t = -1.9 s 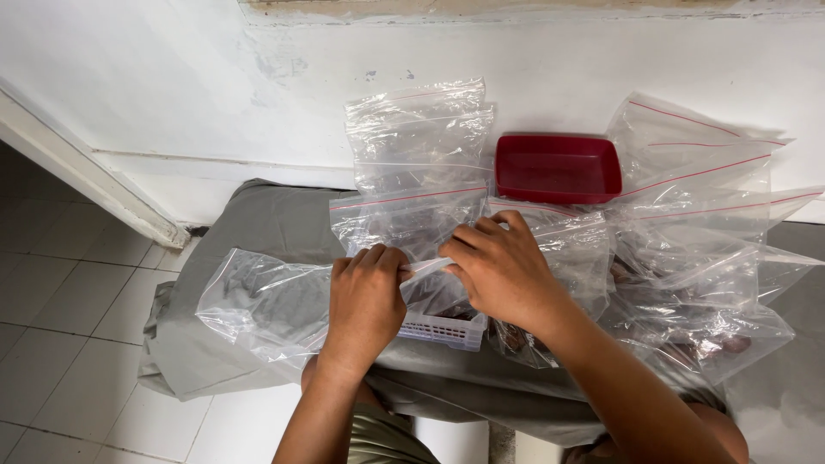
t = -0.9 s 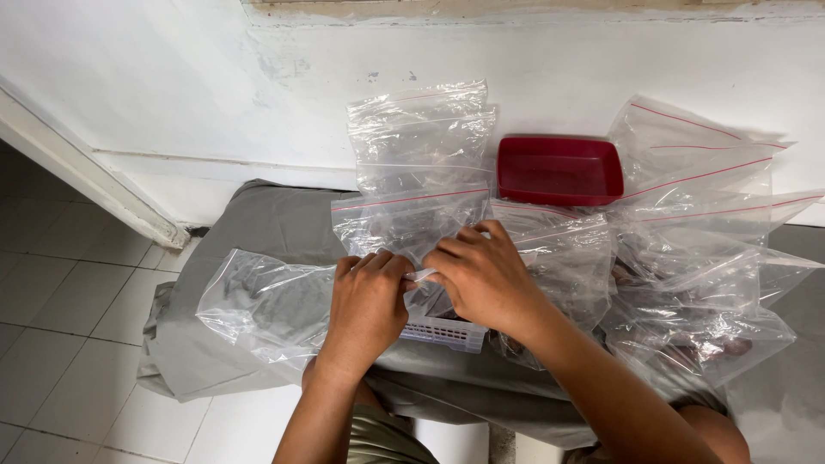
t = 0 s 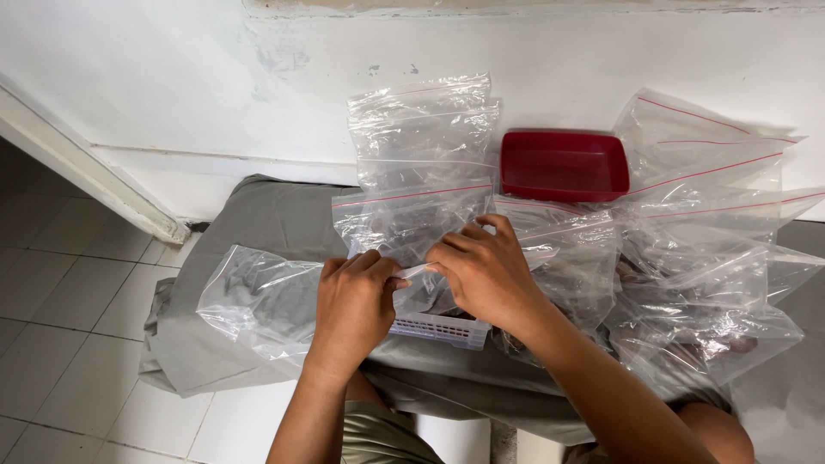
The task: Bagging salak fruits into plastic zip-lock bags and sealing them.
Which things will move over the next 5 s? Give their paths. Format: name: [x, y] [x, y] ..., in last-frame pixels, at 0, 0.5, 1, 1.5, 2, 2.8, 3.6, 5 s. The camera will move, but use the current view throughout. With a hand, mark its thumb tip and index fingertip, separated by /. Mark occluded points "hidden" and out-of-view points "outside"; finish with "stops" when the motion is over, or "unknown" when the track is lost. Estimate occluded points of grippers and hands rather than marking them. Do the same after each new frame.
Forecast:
clear zip-lock bag of salak fruits: [420, 287] [421, 287] [410, 288] [407, 290] [404, 293] [419, 276] [418, 282] [416, 195]
left hand: [403, 279]/[397, 281] [403, 283]/[398, 289] [391, 285]/[387, 289] [389, 287]/[380, 295] [399, 285]/[399, 291] [341, 257]/[340, 258] [369, 299]/[365, 283] [407, 232]/[406, 200]
right hand: [438, 261]/[435, 267] [445, 261]/[446, 263] [417, 277]/[420, 274] [415, 279]/[417, 276] [408, 276]/[409, 287] [500, 248]/[497, 241] [467, 297]/[475, 309] [423, 256]/[413, 228]

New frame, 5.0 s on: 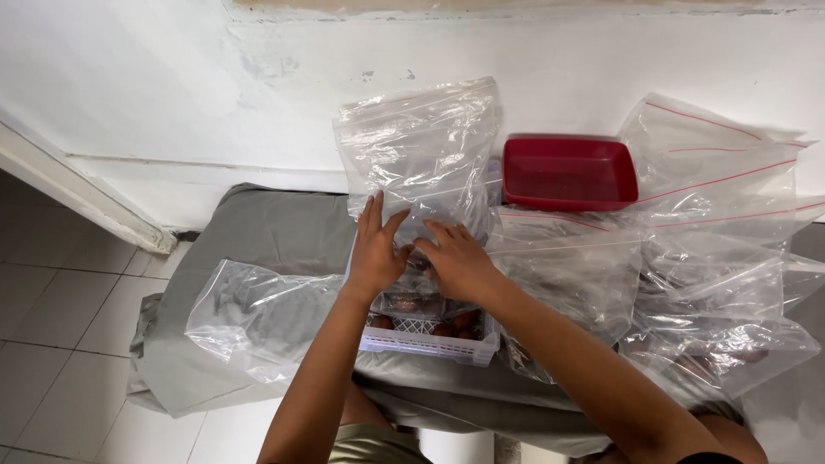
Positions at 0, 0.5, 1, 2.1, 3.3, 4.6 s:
left hand: [410, 246]/[408, 212] [412, 288]/[412, 275] [365, 291]/[363, 278] [352, 301]/[352, 301] [400, 332]/[393, 327] [402, 339]/[389, 321]
right hand: [428, 271]/[417, 242] [421, 290]/[411, 278] [386, 294]/[375, 278] [398, 302]/[405, 308] [431, 338]/[434, 326] [431, 332]/[426, 319]

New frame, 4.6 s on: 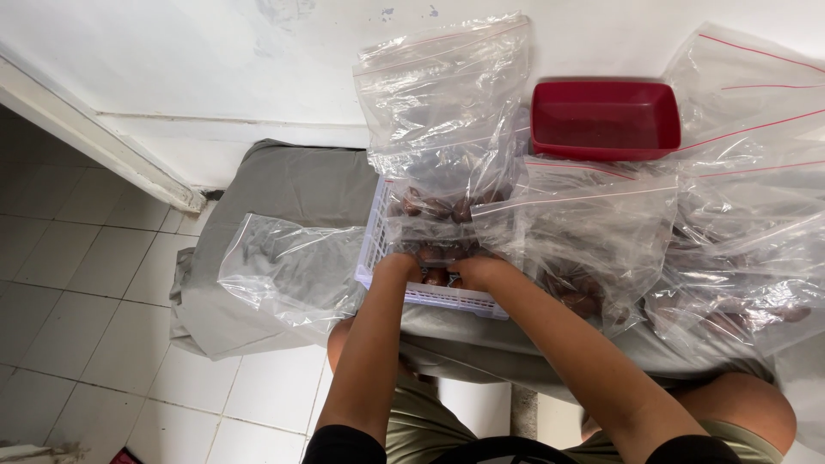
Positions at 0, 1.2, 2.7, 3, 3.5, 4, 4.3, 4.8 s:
dark brown salak fruit: [437, 276] [451, 203] [544, 124] [553, 125] [552, 129] [556, 124] stops
left hand: [423, 289]/[409, 273] [453, 204]/[451, 199] [558, 150]/[548, 125] [550, 152]/[546, 128] [542, 157]/[551, 124] [424, 243]/[426, 243] [437, 276]/[427, 274] [439, 285]/[426, 280]
right hand: [451, 284]/[446, 273] [458, 221]/[460, 186] [562, 110]/[562, 95] [566, 120]/[560, 105] [560, 101]/[550, 86] [431, 232]/[437, 247] [444, 270]/[443, 273] [444, 289]/[448, 289]

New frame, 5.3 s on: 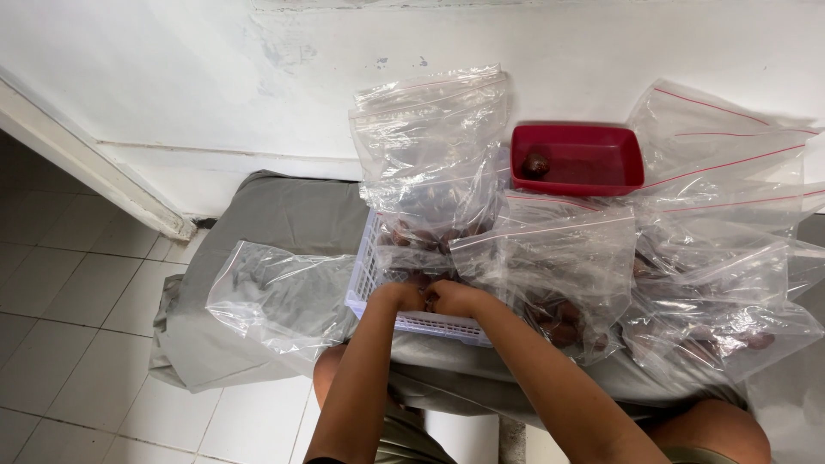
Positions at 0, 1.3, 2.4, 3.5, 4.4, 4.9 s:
dark brown salak fruit: [429, 296] [431, 258] [439, 216] [539, 165] stops
left hand: [432, 308]/[418, 304] [431, 250]/[428, 258] [417, 198]/[436, 233] [520, 194]/[527, 171] [425, 219]/[438, 210] [430, 300]/[425, 305]
right hand: [427, 307]/[421, 305] [416, 271]/[421, 253] [439, 222]/[441, 204] [548, 159]/[546, 154] [457, 220]/[450, 207] [439, 305]/[439, 315]

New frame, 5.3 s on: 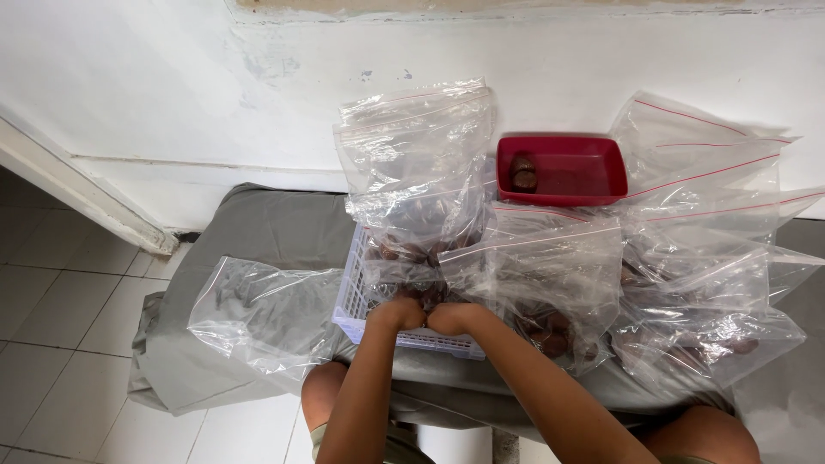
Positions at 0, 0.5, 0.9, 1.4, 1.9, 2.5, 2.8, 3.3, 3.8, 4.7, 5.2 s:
reddish-brown salak fruit: hidden hidden hidden hidden [413, 271] [432, 260] [440, 258] [455, 248] [529, 179] [539, 166] [539, 168]
left hand: [418, 317]/[413, 320] [413, 323]/[411, 323] [420, 322]/[416, 325] [417, 317]/[413, 320] [423, 282]/[411, 276] [430, 271]/[434, 250] [436, 259]/[442, 247] [449, 248]/[452, 234] [527, 176]/[524, 168] [531, 186]/[531, 165] [531, 182]/[541, 156]
right hand: [435, 327]/[443, 332] [435, 322]/[433, 335] [430, 324]/[426, 332] [423, 329]/[418, 330] [430, 303]/[415, 268] [445, 271]/[447, 245] [446, 268]/[449, 240] [459, 262]/[466, 227] [537, 188]/[549, 162] [548, 164]/[555, 151] [558, 151]/[560, 136]

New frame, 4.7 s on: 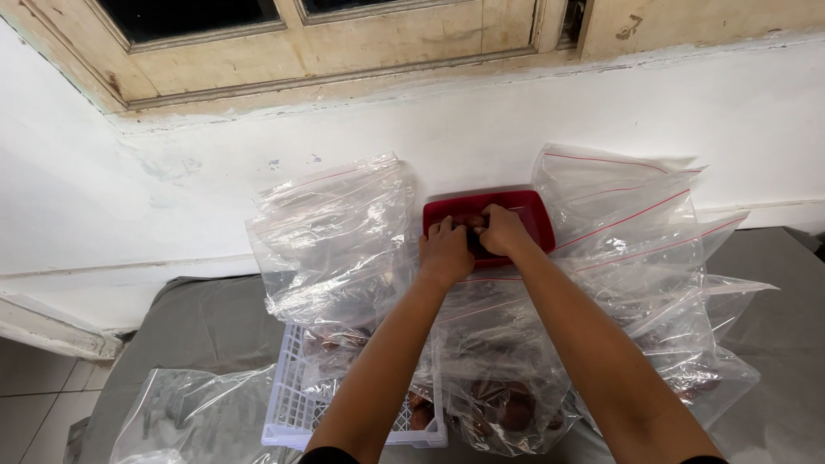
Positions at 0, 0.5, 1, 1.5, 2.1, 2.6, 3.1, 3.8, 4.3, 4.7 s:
left hand: [463, 255]/[462, 231] [459, 256]/[466, 226] [344, 360]/[366, 344] [379, 408]/[384, 401] [384, 406]/[395, 386] [390, 401]/[389, 373] [359, 392]/[371, 382] [357, 426]/[357, 422] [357, 447]/[352, 439] [374, 430]/[373, 423]
right hand: [479, 227]/[485, 211] [480, 221]/[481, 203] [374, 363]/[360, 350] [382, 399]/[396, 406] [379, 392]/[386, 390] [382, 388]/[385, 380] [392, 389]/[391, 374] [400, 420]/[386, 382] [391, 414]/[386, 391] [386, 410]/[387, 402]

